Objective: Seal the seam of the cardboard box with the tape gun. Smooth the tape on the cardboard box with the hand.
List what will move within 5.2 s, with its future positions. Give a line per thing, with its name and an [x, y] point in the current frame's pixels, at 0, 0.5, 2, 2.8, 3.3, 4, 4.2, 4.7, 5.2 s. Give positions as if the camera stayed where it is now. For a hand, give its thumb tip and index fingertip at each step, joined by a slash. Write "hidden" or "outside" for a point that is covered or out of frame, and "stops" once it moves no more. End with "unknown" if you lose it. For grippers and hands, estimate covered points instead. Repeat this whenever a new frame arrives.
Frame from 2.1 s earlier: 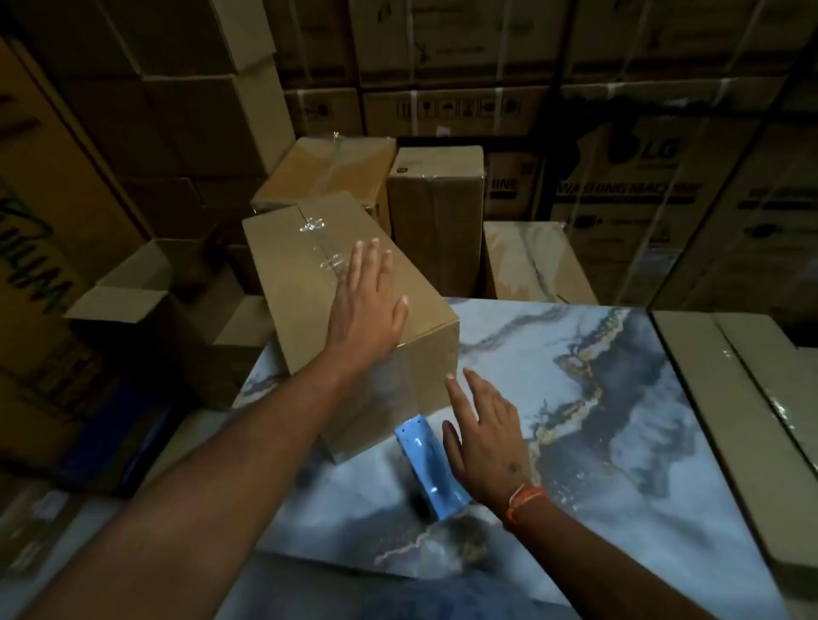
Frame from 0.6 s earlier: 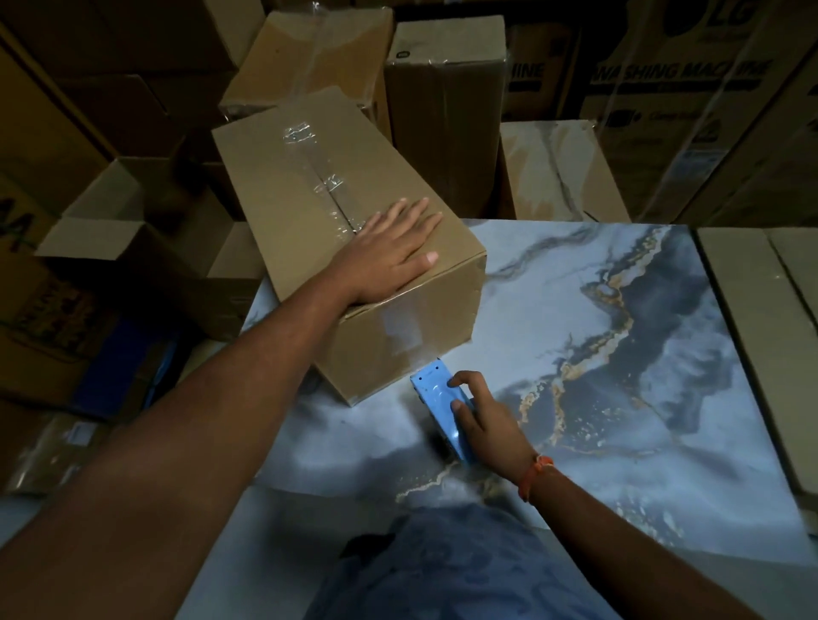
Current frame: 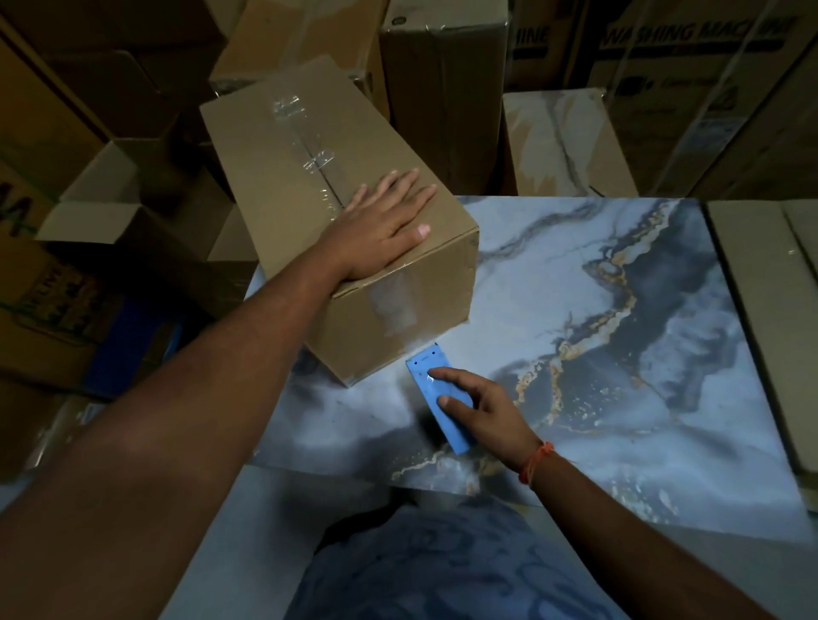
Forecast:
blue tape gun with tape roll: [441, 399] [441, 398] [454, 420] [446, 407] [445, 404] [459, 421] [481, 398] [576, 397] [568, 394]
right hand: [441, 396]/[433, 373] [442, 393]/[430, 370] [460, 419]/[448, 397] [445, 399]/[433, 380] [442, 393]/[431, 374] [456, 405]/[445, 396] [479, 390]/[470, 376] [553, 426]/[542, 403] [547, 429]/[560, 392]

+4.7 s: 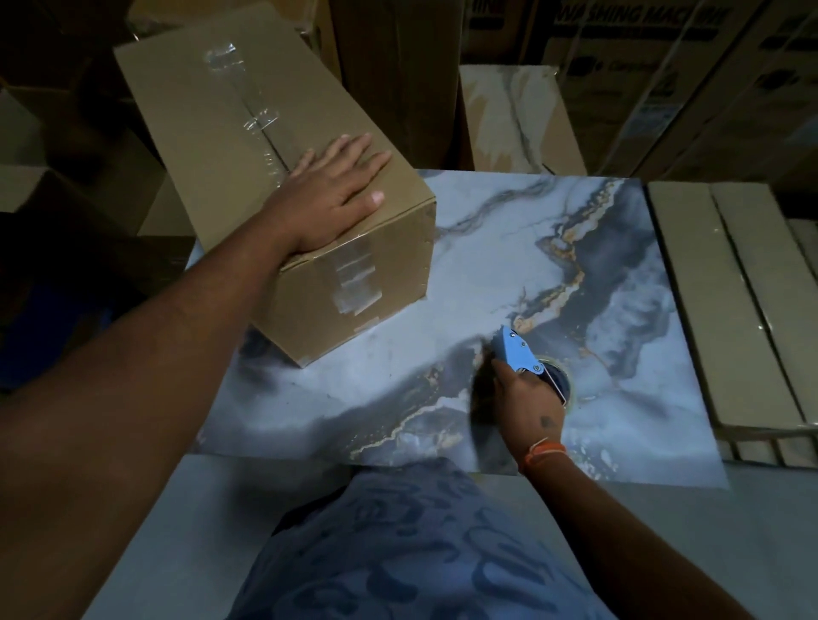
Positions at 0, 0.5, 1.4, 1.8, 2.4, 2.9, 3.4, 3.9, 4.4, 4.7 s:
left hand: [377, 192]/[385, 149] [380, 191]/[388, 151] [377, 191]/[384, 146] [376, 191]/[384, 148] [377, 193]/[385, 150] [377, 195]/[384, 150] [376, 196]/[389, 153] [322, 224]/[366, 191] [308, 138]/[300, 92] [338, 235]/[382, 199]
right hand: [508, 396]/[497, 375] [501, 400]/[514, 364] [371, 315]/[364, 318] [374, 305]/[371, 311] [374, 334]/[377, 329] [297, 287]/[360, 269] [333, 307]/[375, 302] [275, 266]/[346, 247] [287, 276]/[355, 256] [275, 258]/[350, 239]

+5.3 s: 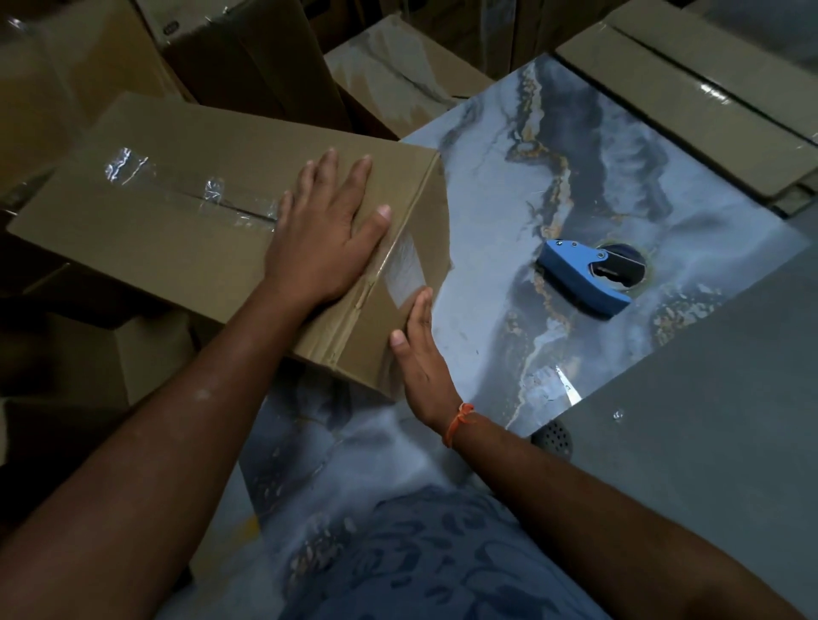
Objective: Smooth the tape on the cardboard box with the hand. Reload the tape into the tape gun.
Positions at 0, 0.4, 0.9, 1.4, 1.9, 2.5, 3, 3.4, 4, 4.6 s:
blue tape gun with tape roll: [591, 274] [591, 274] [591, 274] [580, 273] [571, 251] [537, 240] [531, 245] [518, 242] [555, 214] [558, 212]
left hand: [381, 206]/[363, 154] [351, 199]/[290, 168] [406, 248]/[331, 226] [589, 272]/[574, 252] [599, 261]/[581, 240] [568, 247]/[559, 222] [561, 252]/[562, 216] [548, 243]/[553, 225] [592, 220]/[600, 197] [616, 211]/[624, 191]
right hand: [394, 329]/[424, 295] [410, 341]/[427, 309] [542, 286]/[533, 264] [621, 314]/[608, 276] [609, 281]/[617, 245] [605, 279]/[594, 254] [591, 215]/[567, 200] [580, 209]/[557, 192] [596, 148]/[581, 159] [596, 140]/[609, 155]

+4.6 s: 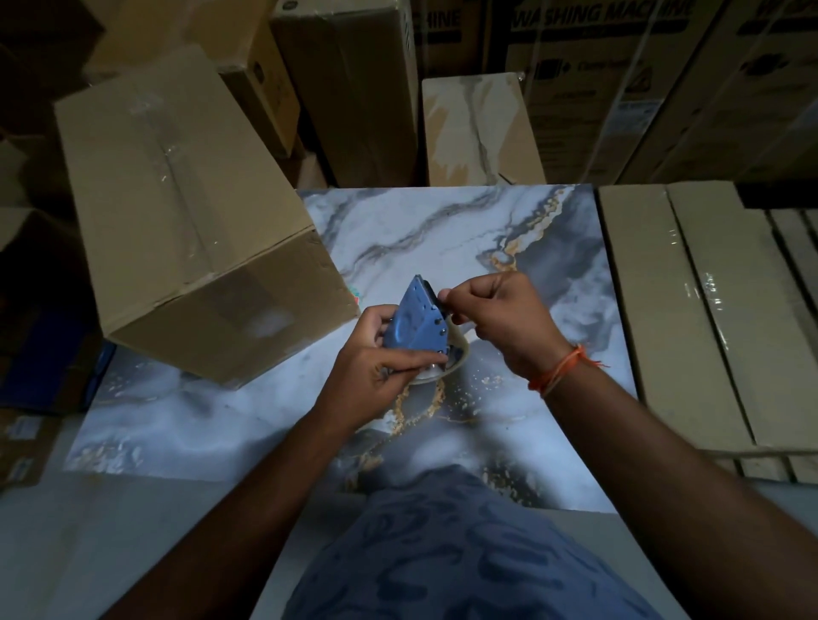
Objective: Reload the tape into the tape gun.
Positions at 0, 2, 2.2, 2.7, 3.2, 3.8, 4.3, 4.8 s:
blue tape gun with tape roll: [419, 330] [378, 356] [379, 350] [373, 367] [433, 370] [463, 372] [444, 381] [444, 381]
strip of clear tape: hidden [451, 329] [457, 324] [498, 329] [544, 335] [577, 288] [495, 321] [499, 316]
left hand: [428, 361]/[440, 350] [375, 395]/[394, 376] [365, 392]/[397, 366] [367, 402]/[362, 362] [417, 400]/[444, 392] [455, 381]/[461, 351] [463, 339]/[477, 311] [485, 324]/[488, 326]
right hand: [444, 293]/[445, 312] [495, 288]/[492, 289] [505, 292]/[502, 292] [583, 283]/[582, 283] [619, 296]/[615, 292] [583, 288]/[576, 275] [512, 329]/[501, 309] [505, 338]/[525, 274]

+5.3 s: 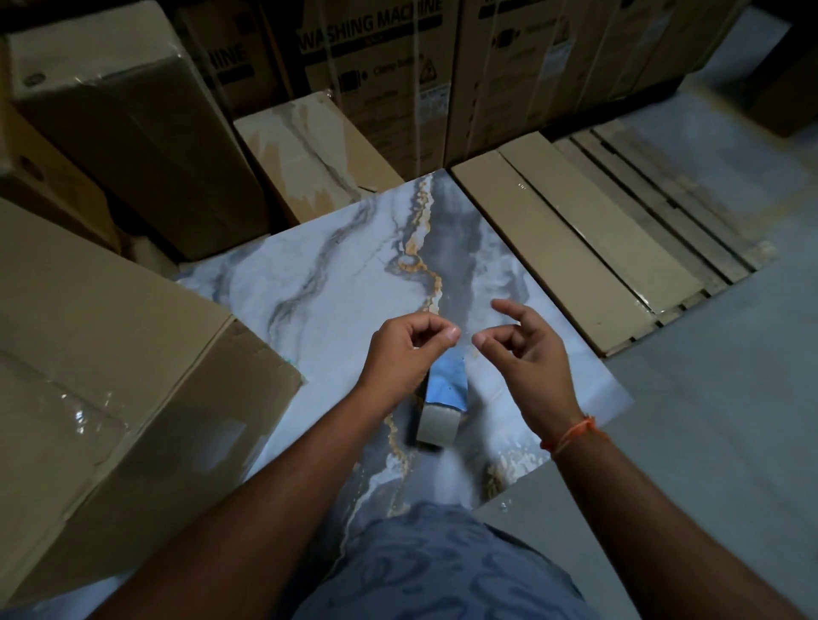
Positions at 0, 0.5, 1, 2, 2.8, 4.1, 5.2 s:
blue tape gun with tape roll: [444, 394] [444, 394] [444, 394] [444, 394] [444, 394] [444, 394] [443, 363]
strip of clear tape: [467, 337] [457, 349] [463, 353] [448, 387] [440, 406] hidden hidden
left hand: [453, 330]/[454, 339] [443, 340]/[434, 319] [449, 370]/[452, 353] [432, 395]/[440, 389] [423, 413]/[438, 390] [400, 367]/[405, 370] [436, 388]/[445, 371]
right hand: [477, 337]/[492, 303] [474, 353]/[490, 336] [475, 365]/[479, 347] [454, 407]/[449, 384] [450, 436]/[445, 412] [493, 385]/[476, 382] [448, 400]/[451, 384]

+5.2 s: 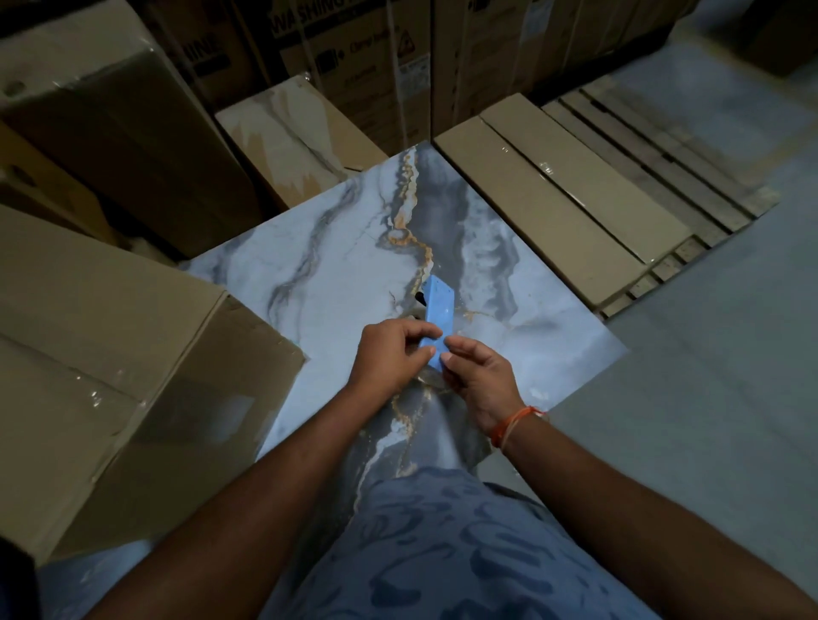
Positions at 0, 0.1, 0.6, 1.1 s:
blue tape gun with tape roll: [435, 325] [435, 327] [437, 341] [438, 350]
left hand: [430, 350]/[438, 333] [433, 357]/[443, 339] [445, 372]/[460, 360] [436, 396]/[447, 390]
right hand: [443, 360]/[444, 344] [447, 369]/[448, 353] [474, 386]/[477, 368] [473, 393]/[468, 373]

